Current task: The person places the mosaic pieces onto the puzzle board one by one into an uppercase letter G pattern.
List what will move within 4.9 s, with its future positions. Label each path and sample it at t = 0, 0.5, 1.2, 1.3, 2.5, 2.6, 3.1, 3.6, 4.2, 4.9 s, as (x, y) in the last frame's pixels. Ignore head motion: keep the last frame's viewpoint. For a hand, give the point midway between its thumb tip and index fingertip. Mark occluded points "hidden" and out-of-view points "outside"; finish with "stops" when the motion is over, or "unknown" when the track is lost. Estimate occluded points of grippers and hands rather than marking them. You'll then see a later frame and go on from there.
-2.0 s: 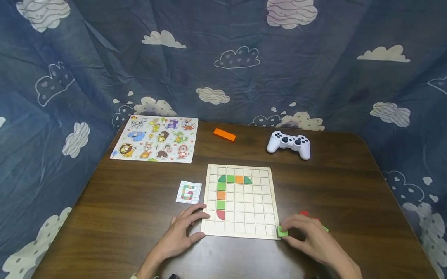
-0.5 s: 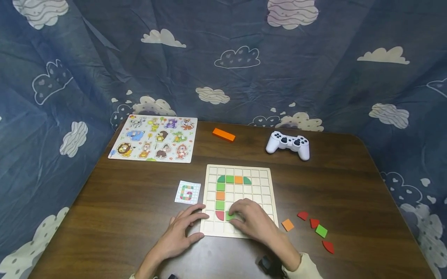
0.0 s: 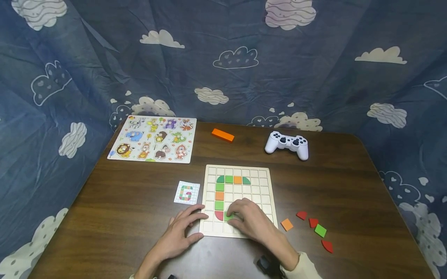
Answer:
orange square tile: (287, 225) (287, 225) (287, 225) (287, 225) (287, 226) (286, 225) (285, 221) (270, 219) (246, 217) (238, 217)
right hand: (234, 218) (240, 217) (279, 223) (283, 224) (292, 226) (291, 226) (291, 224) (276, 220) (252, 219) (247, 217)

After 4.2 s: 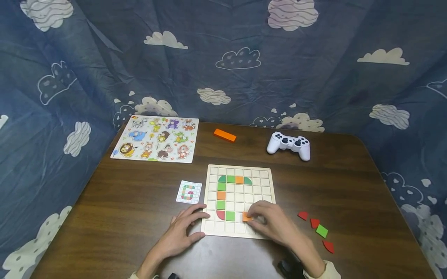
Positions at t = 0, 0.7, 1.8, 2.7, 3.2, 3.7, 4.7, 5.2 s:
red quarter-circle tile: (314, 223) (314, 223) (314, 223) (314, 223) (315, 222) (300, 217) (256, 216) (251, 216)
right hand: (254, 219) (248, 217) (290, 221) (318, 222) (317, 222) (301, 217) (258, 217) (254, 217)

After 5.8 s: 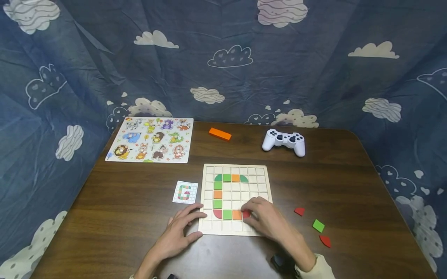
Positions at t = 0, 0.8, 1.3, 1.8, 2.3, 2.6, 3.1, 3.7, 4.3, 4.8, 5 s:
light green square tile: (318, 224) (318, 224) (318, 224) (318, 224) (318, 224) (317, 223) (286, 211) (255, 205) (247, 203) stops
right hand: (249, 214) (273, 211) (303, 214) (316, 220) (319, 222) (317, 221) (288, 211) (258, 205) (250, 205) stops

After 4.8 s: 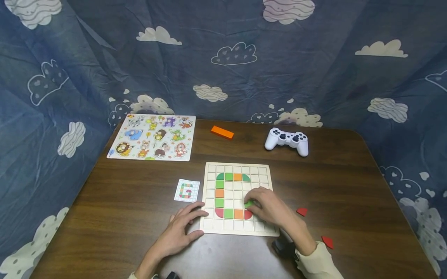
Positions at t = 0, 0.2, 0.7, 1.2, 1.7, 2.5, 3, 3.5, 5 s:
red quarter-circle tile: (302, 211) (302, 211) (302, 211) hidden hidden (302, 211) (301, 210) (296, 209) (277, 199)
right hand: (252, 205) (252, 204) (255, 203) (272, 203) (298, 211) (307, 211) (307, 210) (301, 208) (279, 201)

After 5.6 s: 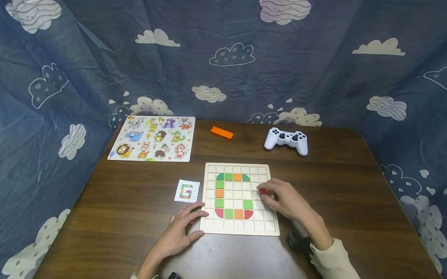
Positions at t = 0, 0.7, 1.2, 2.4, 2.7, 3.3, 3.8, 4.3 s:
red quarter-circle tile: (263, 191) (247, 192) (247, 193) stops
right hand: (266, 193) (249, 192) (249, 192) (266, 197) (289, 208) (322, 223) (331, 236) (331, 238)

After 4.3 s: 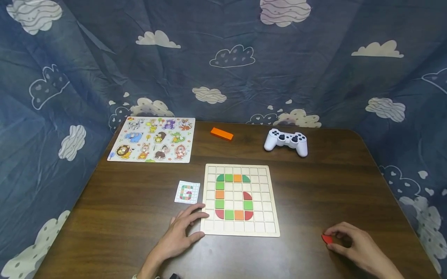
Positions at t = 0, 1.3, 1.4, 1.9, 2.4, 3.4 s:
red quarter-circle tile: (327, 239) (286, 214) (283, 212) (266, 202) (254, 197) (241, 193)
right hand: (331, 239) (289, 214) (285, 212) (268, 203) (257, 198) (246, 190)

